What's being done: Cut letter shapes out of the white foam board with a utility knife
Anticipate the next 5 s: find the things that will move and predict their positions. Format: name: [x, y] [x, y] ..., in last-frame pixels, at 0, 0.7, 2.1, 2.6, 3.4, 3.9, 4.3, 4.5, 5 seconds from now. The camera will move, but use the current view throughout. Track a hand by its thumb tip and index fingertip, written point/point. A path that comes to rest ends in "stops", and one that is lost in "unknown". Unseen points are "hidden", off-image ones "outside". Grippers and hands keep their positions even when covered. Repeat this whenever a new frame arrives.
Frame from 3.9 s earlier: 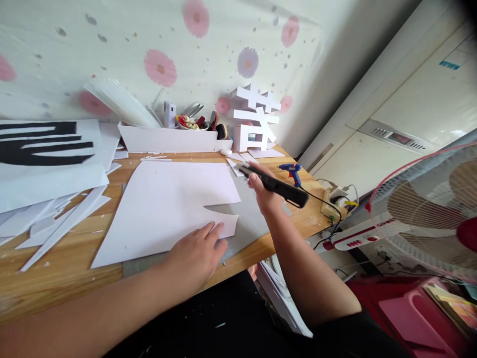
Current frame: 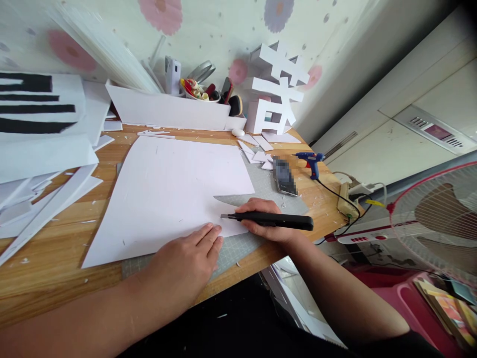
black utility knife: [270, 220] [277, 222] [292, 219] [294, 217] [295, 214] [274, 205] [247, 206] stops
left hand: [212, 254]/[221, 240] [212, 252]/[220, 239] [213, 253]/[221, 239] [212, 253]/[221, 240] [212, 254]/[222, 240] [213, 256]/[221, 240] [215, 263]/[222, 240] stops
right hand: [243, 223]/[236, 215] [250, 227]/[243, 218] [267, 227]/[260, 219] [272, 227]/[263, 219] [274, 224]/[266, 217] [248, 203]/[246, 195] [216, 208]/[216, 198] stops

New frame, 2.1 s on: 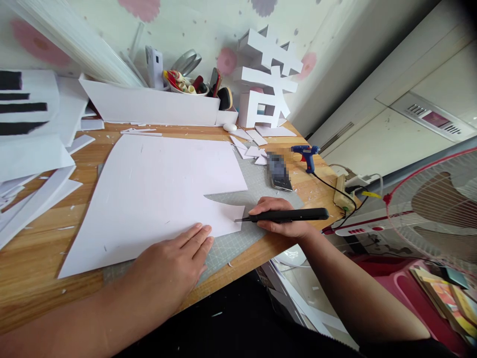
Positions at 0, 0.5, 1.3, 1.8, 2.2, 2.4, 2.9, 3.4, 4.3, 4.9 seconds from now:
black utility knife: [283, 216] [286, 214] [287, 210] [264, 202] [237, 205] [236, 205] [236, 207] [239, 213] [238, 209] [236, 214]
left hand: [201, 255]/[211, 240] [200, 255]/[211, 240] [201, 256]/[212, 240] [203, 258]/[212, 241] [206, 265]/[213, 241] [207, 265]/[214, 240] [207, 268]/[214, 241] [203, 264]/[211, 240] stops
right hand: [259, 226]/[250, 217] [264, 225]/[255, 217] [266, 222]/[258, 215] [236, 202]/[235, 193] [204, 208]/[204, 198] [204, 209]/[203, 199] [204, 209]/[201, 201] [209, 215]/[204, 206] [206, 208]/[205, 199] [204, 214]/[202, 204]

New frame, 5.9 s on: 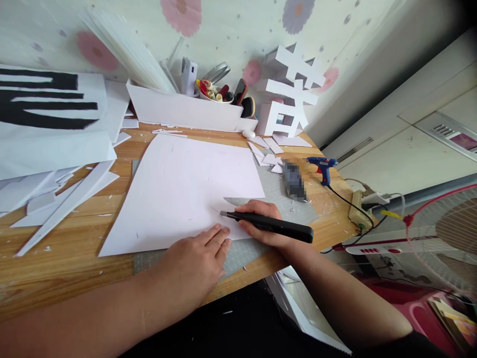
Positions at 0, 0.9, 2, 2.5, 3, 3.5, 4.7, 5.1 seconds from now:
black utility knife: [268, 224] [285, 230] [301, 229] [309, 226] [309, 224] hidden [257, 214] [258, 219]
right hand: [240, 223]/[234, 214] [258, 230]/[251, 222] [275, 235]/[267, 225] [282, 234]/[274, 226] [284, 232]/[275, 226] unknown

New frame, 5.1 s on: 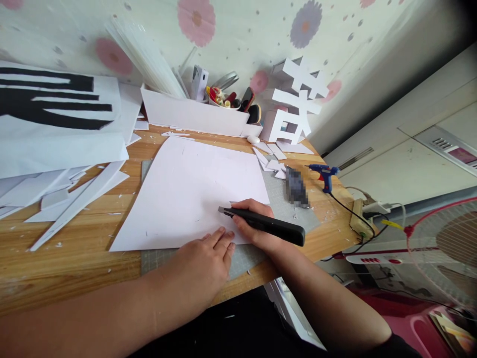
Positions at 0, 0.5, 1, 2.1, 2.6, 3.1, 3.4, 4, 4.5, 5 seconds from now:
black utility knife: [264, 223] [272, 228] [289, 234] [311, 233] [307, 233] [310, 222] [305, 223] [303, 200] [300, 197] [288, 203]
white foam board with a curved notch: [198, 195] [198, 194] [197, 194] [201, 195] [205, 191] [211, 195] [212, 195] [211, 210] [212, 194] [210, 187]
left hand: [223, 265]/[232, 245] [226, 266]/[231, 245] [228, 263]/[231, 246] [228, 254]/[231, 242] [148, 246]/[148, 223] [158, 253]/[165, 242] [154, 263]/[164, 252] [175, 303]/[192, 309] [230, 282]/[247, 283] [246, 259]/[253, 250]
right hand: [235, 218]/[231, 211] [243, 225]/[239, 217] [260, 233]/[253, 225] [288, 229]/[283, 223] [281, 223]/[277, 215] [288, 212]/[286, 204] [283, 212]/[281, 204] [280, 192]/[277, 187] [281, 186]/[279, 182] [263, 191]/[265, 186]

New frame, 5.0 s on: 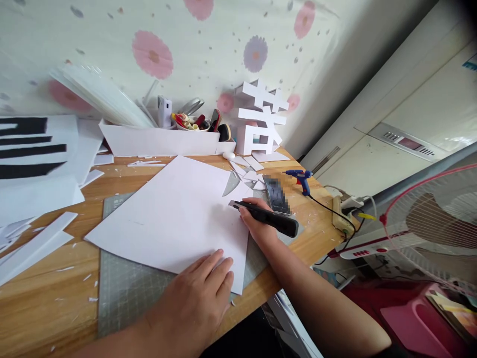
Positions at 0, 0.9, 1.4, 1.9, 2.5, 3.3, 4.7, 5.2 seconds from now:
black utility knife: [266, 217] [289, 222] [282, 221] [247, 195] [244, 200] [245, 201] [250, 208] [252, 214]
white foam board with a curved notch: [183, 216] [194, 216] [189, 225] [178, 232] [162, 242] [161, 239] stops
left hand: [227, 291]/[236, 277] [164, 213]/[155, 223] [122, 253]/[124, 235] unknown
right hand: [240, 209]/[242, 203] [267, 218]/[266, 212] [261, 216]/[260, 210] [227, 197]/[227, 192] [220, 204]/[219, 199] [220, 206]/[219, 200] [226, 212]/[223, 206] [228, 216]/[226, 209]

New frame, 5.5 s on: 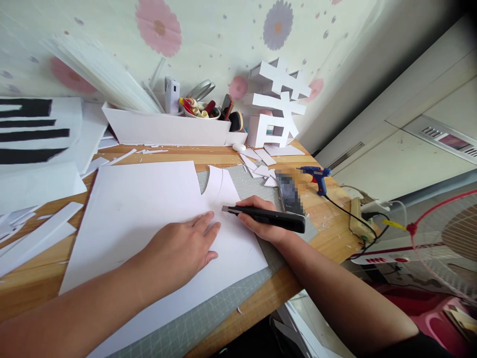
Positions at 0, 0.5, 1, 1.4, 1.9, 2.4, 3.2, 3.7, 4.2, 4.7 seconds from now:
black utility knife: [266, 217] [270, 221] [273, 225] [276, 230] [280, 236] [283, 245] [290, 258] [295, 267] [300, 280] [306, 289]
right hand: [239, 216]/[237, 209] [243, 219]/[240, 212] [245, 223]/[243, 217] [248, 225]/[246, 220] [253, 230]/[250, 224] [255, 236]/[253, 229] [261, 247]/[259, 238] [266, 253]/[263, 246] [268, 259]/[266, 253] [273, 267]/[271, 262]

